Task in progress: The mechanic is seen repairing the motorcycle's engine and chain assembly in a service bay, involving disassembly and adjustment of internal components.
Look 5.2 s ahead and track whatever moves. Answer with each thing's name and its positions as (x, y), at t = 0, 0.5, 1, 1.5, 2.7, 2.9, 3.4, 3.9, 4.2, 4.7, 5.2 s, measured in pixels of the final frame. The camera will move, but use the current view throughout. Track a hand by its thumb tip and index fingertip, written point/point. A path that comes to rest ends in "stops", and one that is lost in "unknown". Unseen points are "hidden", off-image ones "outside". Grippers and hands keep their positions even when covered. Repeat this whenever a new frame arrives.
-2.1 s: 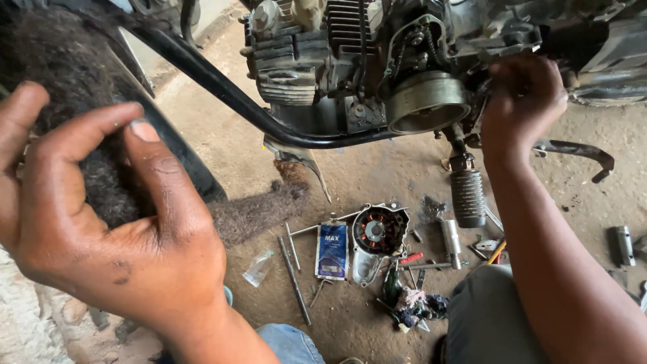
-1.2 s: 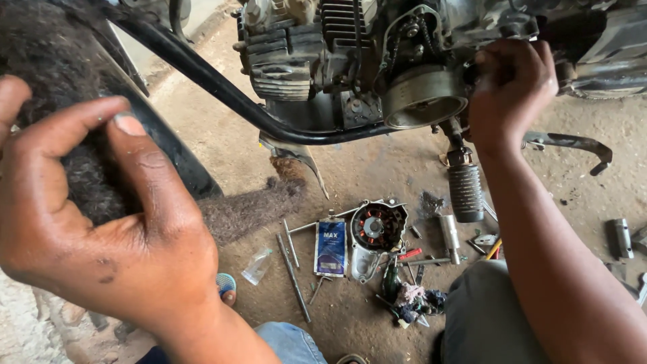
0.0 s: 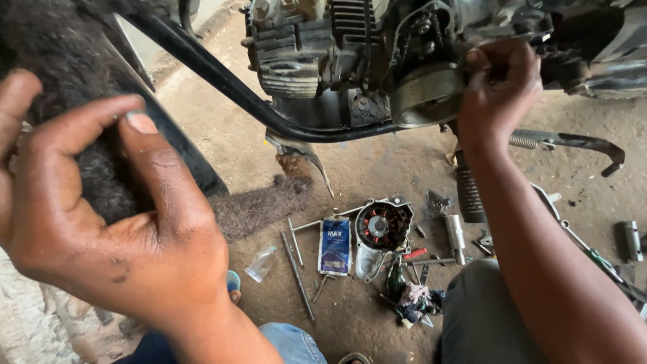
dark blue and pink cloth rag: (418, 302) (418, 302) (418, 302) (418, 302) (418, 302) (418, 302) (418, 302) (418, 302) (418, 302) (418, 302) (409, 315)
left hand: (129, 163)/(133, 131) (128, 170)/(136, 143) (131, 164)/(137, 143) (121, 164)/(122, 133) (136, 171)/(143, 148) (137, 169)/(146, 147) (128, 173)/(134, 143) (128, 163)/(128, 145) (122, 164)/(130, 144) (118, 161)/(123, 143) (126, 161)/(130, 141)
right hand: (479, 56)/(481, 57) (472, 56)/(478, 55) (471, 53)/(473, 51) (467, 51)/(469, 48) (464, 47)/(468, 43) (461, 44)/(466, 43) (437, 113)/(434, 110) (422, 205)/(411, 200) (415, 246)/(416, 245) (441, 295)/(440, 291) (423, 311)/(414, 304)

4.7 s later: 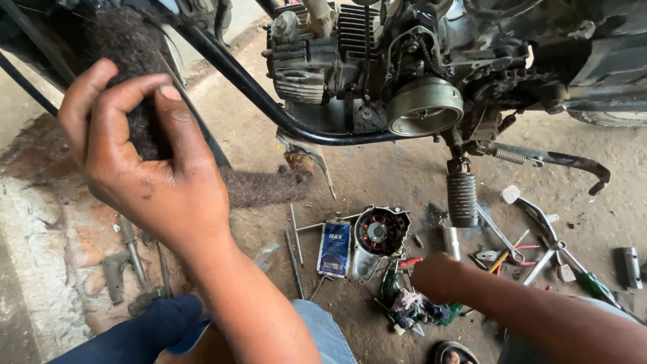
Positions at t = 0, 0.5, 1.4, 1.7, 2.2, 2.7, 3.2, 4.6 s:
dark blue and pink cloth rag: (417, 309) (406, 315) (371, 285) (372, 285) (369, 289) (368, 294) (368, 294) (381, 286)
right hand: (434, 290)/(433, 287) (419, 312)/(410, 304) (367, 272)/(364, 250) (374, 269)/(367, 254) (360, 279)/(361, 257) (366, 275)/(356, 267) (363, 275)/(353, 254) (367, 229)/(372, 220)

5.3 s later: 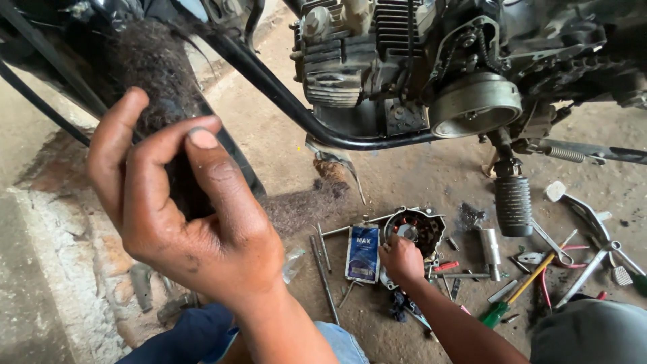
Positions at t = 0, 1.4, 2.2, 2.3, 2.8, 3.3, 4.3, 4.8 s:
dark blue and pink cloth rag: (403, 300) (439, 343) stops
left hand: (195, 153)/(209, 134) (187, 159)/(155, 123) (184, 144)/(161, 155) (174, 143)/(160, 155) (151, 142)/(93, 72) (160, 123)/(120, 84) (144, 133)/(116, 37) (136, 114)/(163, 67)
right hand: (380, 247)/(390, 245) (482, 255)/(477, 243) (508, 230)/(492, 191) (507, 228)/(493, 193) (501, 224)/(489, 188) stops

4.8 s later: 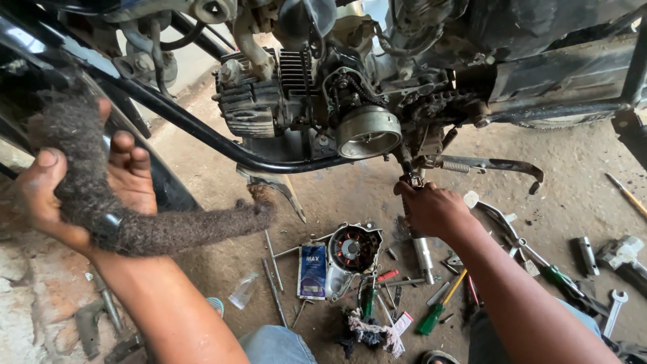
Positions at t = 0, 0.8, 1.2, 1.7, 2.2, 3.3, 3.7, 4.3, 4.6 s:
left hand: (54, 163)/(79, 124) (36, 174)/(47, 122) (85, 180)/(54, 168) (113, 188)/(96, 174) (101, 189)/(105, 182) (102, 190)/(106, 180) (105, 184)/(105, 172) (119, 180)/(119, 177) (121, 186)/(121, 176)
right hand: (407, 219)/(397, 188) (412, 220)/(400, 190) (416, 213)/(402, 190) (415, 213)/(400, 191) (413, 220)/(399, 191) (409, 231)/(401, 208) (415, 238)/(406, 214) (406, 176)/(431, 153) (402, 194)/(415, 188)

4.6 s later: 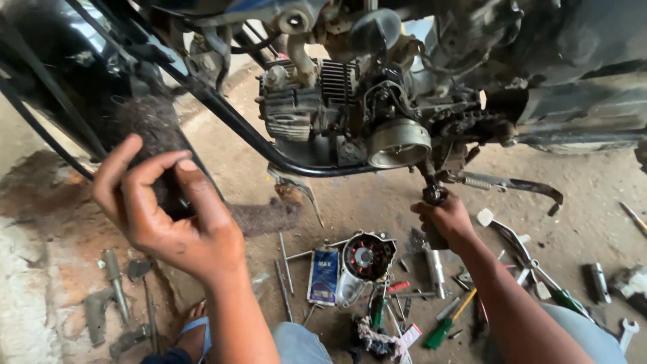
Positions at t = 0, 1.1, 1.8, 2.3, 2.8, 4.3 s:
dark blue and pink cloth rag: (377, 340) (377, 340) (381, 348) (472, 298) (392, 218) (429, 229)
left hand: (182, 172)/(183, 163) (172, 170)/(171, 166) (191, 167)/(190, 161) (357, 172)/(350, 154) (376, 200)/(372, 186) (422, 247)/(415, 223)
right hand: (418, 205)/(431, 200) (359, 327)/(346, 311) (378, 348)/(373, 343) (474, 289)/(458, 267) (384, 244)/(396, 203) (413, 187)/(425, 195)

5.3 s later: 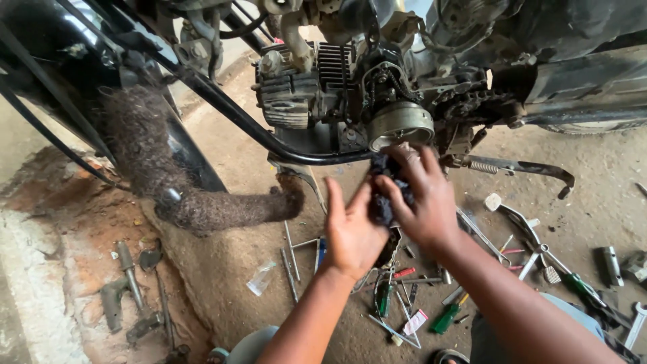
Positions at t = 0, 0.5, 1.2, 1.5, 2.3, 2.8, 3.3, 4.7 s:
dark blue and pink cloth rag: (389, 192) (382, 227) (407, 176) (345, 270) (383, 210) (388, 191) (354, 214) (397, 171)
left hand: (332, 179)/(392, 160) (314, 173)/(372, 145) (293, 175)/(348, 131) (296, 173)/(345, 133) (315, 185)/(353, 136) (363, 185)/(356, 148) (372, 197)/(342, 147) (356, 218)/(380, 197)
right hand: (387, 174)/(393, 150) (385, 210)/(385, 189) (403, 158)/(402, 150) (332, 257)/(339, 245) (398, 168)/(380, 166) (389, 204)/(382, 186) (354, 206)/(356, 165) (394, 184)/(391, 166)

